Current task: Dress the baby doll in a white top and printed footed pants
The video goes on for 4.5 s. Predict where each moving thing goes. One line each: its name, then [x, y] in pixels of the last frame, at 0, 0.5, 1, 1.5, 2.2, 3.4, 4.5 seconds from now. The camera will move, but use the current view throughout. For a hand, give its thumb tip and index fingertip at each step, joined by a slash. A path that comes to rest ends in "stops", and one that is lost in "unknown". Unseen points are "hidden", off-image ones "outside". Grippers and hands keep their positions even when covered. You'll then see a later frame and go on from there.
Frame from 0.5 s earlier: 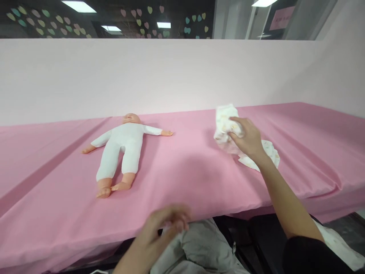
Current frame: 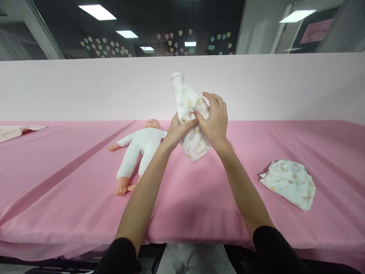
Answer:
white printed baby top: [192, 120] [194, 125] [189, 147] [194, 141] [197, 139] [198, 148] [199, 163]
left hand: [199, 120]/[197, 110] [196, 122]/[196, 114] [195, 115]/[186, 125] [198, 118]/[197, 122] [187, 117]/[186, 117] [172, 124]/[177, 118] [175, 135]/[171, 139]
right hand: [196, 110]/[197, 97] [199, 110]/[200, 113] [204, 113]/[207, 116] [198, 113]/[197, 116] [214, 111]/[210, 106] [224, 119]/[218, 121] [228, 136]/[226, 135]

